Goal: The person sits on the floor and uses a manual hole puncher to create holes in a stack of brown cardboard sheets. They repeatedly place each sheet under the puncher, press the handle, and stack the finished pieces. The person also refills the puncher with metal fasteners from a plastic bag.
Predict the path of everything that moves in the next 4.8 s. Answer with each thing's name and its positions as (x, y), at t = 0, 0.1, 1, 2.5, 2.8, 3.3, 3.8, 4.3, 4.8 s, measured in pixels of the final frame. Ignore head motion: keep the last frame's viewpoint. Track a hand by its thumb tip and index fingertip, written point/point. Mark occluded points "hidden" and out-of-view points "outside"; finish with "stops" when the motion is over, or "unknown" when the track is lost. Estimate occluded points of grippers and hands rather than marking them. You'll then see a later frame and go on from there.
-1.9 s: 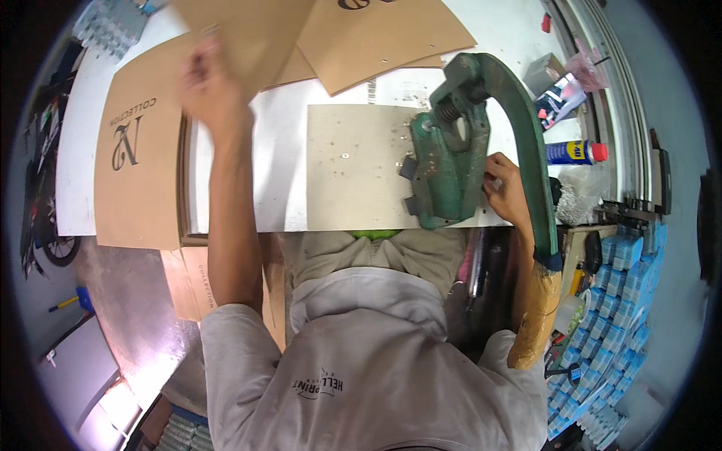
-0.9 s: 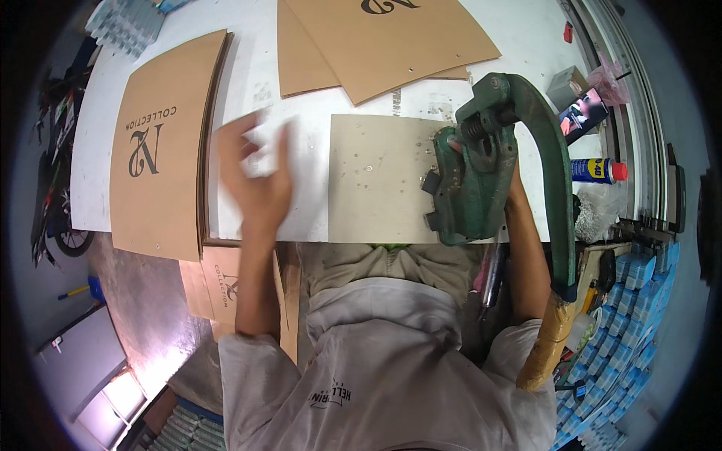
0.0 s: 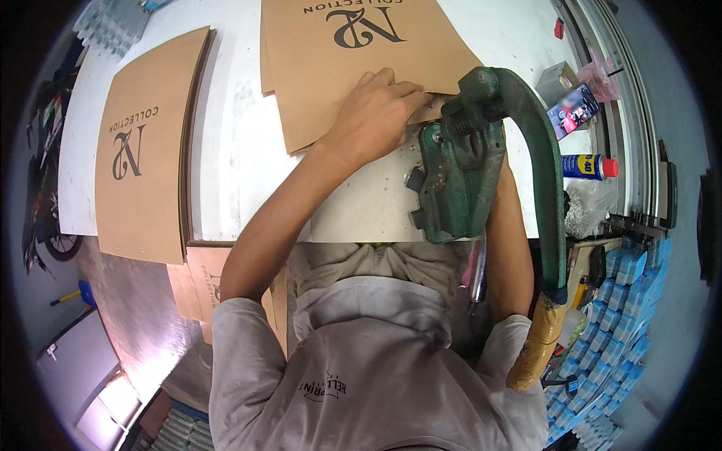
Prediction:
brown paper bag with logo: (361, 51) (362, 54) (149, 51) (131, 157) (139, 148) stops
brown paper bag with logo: (267, 62) (267, 62) (267, 62) (267, 62) (267, 62) (267, 62) (369, 22) (382, 46) (384, 53)
left hand: (398, 113)/(423, 97) (394, 113)/(421, 97) (77, 81)/(69, 63) (138, 259)/(134, 247) (135, 277)/(137, 267) (357, 84)/(363, 62) (376, 78)/(392, 64) (398, 111)/(419, 95) (403, 116)/(424, 101)
right hand: (463, 113)/(457, 106) (464, 113)/(457, 107) (510, 157)/(503, 151) (492, 171)/(490, 165) (486, 176)/(487, 166) (477, 166)/(482, 160) (498, 166)/(497, 165) (460, 116)/(452, 110) (477, 114)/(463, 106)

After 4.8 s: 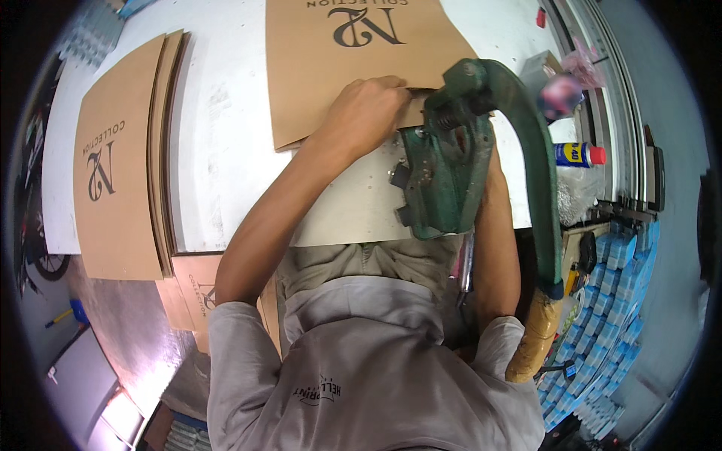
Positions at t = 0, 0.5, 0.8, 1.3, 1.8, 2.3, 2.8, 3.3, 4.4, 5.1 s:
brown paper bag with logo: (361, 47) (360, 67) (367, 68) (366, 64) (356, 37) (346, 33) (352, 35) (352, 38) (399, 49) (411, 52)
green hand press with lever: (453, 158) (453, 158) (453, 158) (471, 153) (453, 154) stops
left hand: (382, 110)/(403, 94) (413, 136)/(417, 122) (421, 139)/(420, 125) (415, 141)/(417, 124) (372, 133)/(387, 114) (336, 111)/(349, 91) (331, 109)/(356, 88) (336, 108)/(360, 88) (393, 121)/(408, 107) (415, 140)/(415, 122)
right hand: (458, 105)/(444, 97) (456, 126)/(446, 120) (460, 129)/(455, 126) (430, 294)/(430, 233) (473, 182)/(469, 168) (463, 170)/(458, 149) (471, 169)/(466, 152) (451, 152)/(450, 133) (453, 113)/(443, 104) (452, 132)/(444, 130)

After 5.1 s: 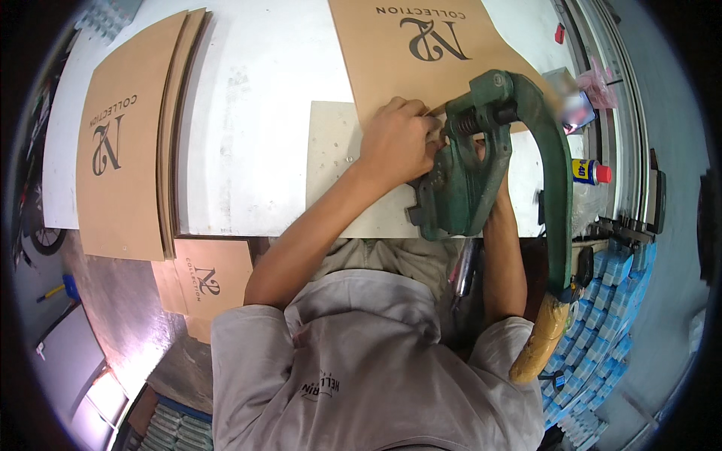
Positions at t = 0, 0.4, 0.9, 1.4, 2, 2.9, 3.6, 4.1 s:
brown paper bag with logo: (434, 56) (426, 56) (423, 49) outside (340, 42) (375, 57) (384, 68) (373, 51)
green hand press with lever: (472, 161) (472, 161) (489, 172) (466, 160) (466, 160) (466, 160) (479, 154) (468, 161)
left hand: (431, 142)/(432, 125) (427, 139)/(426, 121) (406, 122)/(418, 111) (327, 69)/(328, 69) (346, 117)/(347, 93) (407, 120)/(421, 107) (433, 150)/(431, 127) (414, 120)/(424, 101)
right hand: (465, 139)/(458, 136) (541, 148)/(541, 131) (619, 331)/(620, 249) (471, 160)/(472, 148) (466, 162)/(468, 140) (471, 124)/(463, 111) (461, 264)/(467, 223) (476, 179)/(476, 153)

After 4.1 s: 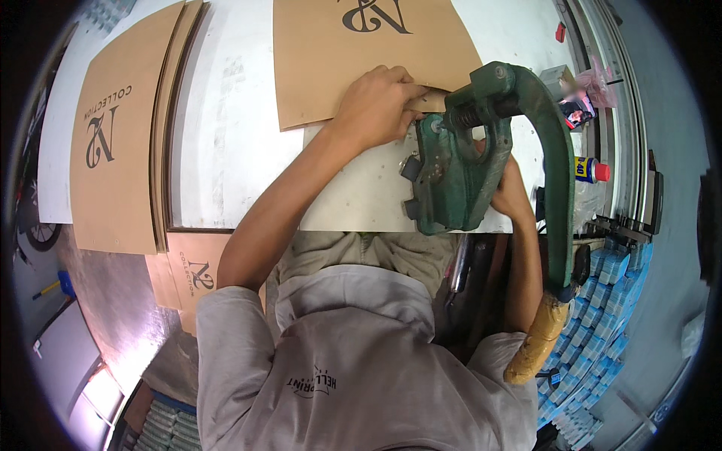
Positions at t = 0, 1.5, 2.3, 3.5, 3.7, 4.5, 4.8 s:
brown paper bag with logo: (372, 43) (371, 22) (392, 28) (444, 60) (435, 49) (97, 98) (111, 150)
left hand: (413, 112)/(424, 94) (346, 94)/(354, 76) (352, 89)/(378, 75) (433, 136)/(427, 122) (426, 136)/(424, 123) (93, 246)/(91, 231) (120, 257)/(118, 247)
right hand: (475, 174)/(475, 147) (470, 178)/(470, 160) (474, 112)/(462, 113) (446, 274)/(452, 223) (513, 362)/(522, 277) (487, 243)/(480, 236) (477, 233)/(475, 224)

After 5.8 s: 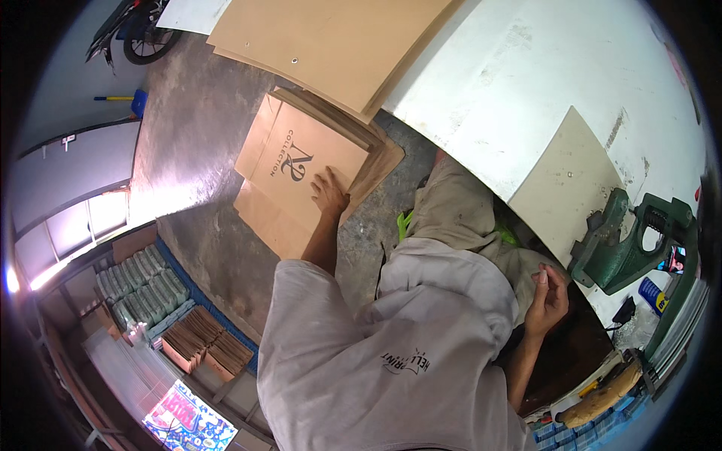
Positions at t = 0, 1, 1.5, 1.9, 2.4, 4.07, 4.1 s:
bundle of brown paper bags: hidden (304, 171) (299, 164) (269, 152) (175, 207) (460, 18) (458, 24)
bundle of brown paper bags: (293, 169) (289, 159) (285, 158) (287, 157) (210, 195) (517, 153) (517, 158)
left hand: (350, 196)/(325, 167) (329, 192)/(315, 167) (314, 192)/(305, 169) (271, 195)/(264, 182) (152, 220)/(149, 214) (217, 162)/(223, 126) (218, 168)/(224, 132)
right hand: (542, 276)/(544, 268) (503, 256)/(510, 244) (511, 261)/(518, 249) (517, 259)/(520, 248) (516, 255)/(518, 246) (614, 178)/(654, 145) (612, 185)/(655, 153)

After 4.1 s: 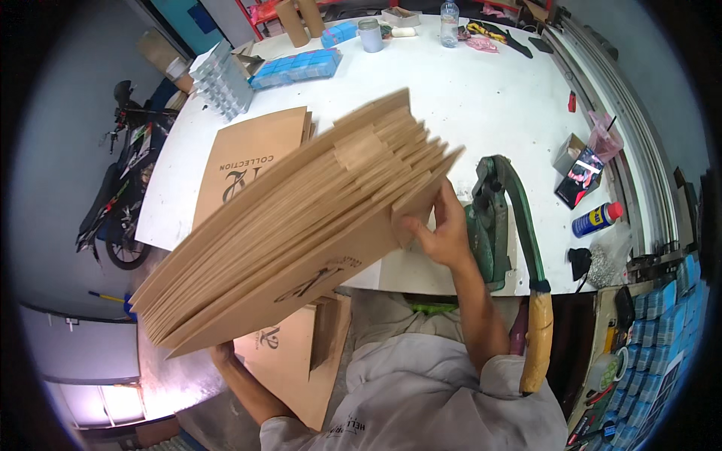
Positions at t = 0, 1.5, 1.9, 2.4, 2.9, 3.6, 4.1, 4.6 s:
bundle of brown paper bags: (282, 209) (278, 189) (270, 181) (268, 178) (276, 169) (270, 179) (241, 119) (263, 28)
bundle of brown paper bags: (314, 259) (319, 258) (319, 259) (318, 258) (303, 248) (330, 302) (360, 389) (361, 401)
left hand: (211, 333)/(209, 312) (207, 314)/(205, 296) (205, 308)/(211, 302) (206, 307)/(210, 298) (201, 302)/(195, 289) (202, 276)/(192, 260) (139, 228)/(140, 212) (142, 101)/(166, 82)
right hand: (397, 220)/(421, 166) (408, 213)/(429, 183) (407, 216)/(433, 190) (402, 218)/(414, 190) (387, 217)/(393, 181) (414, 264)/(422, 218) (432, 357)/(447, 347) (425, 375)/(438, 368)

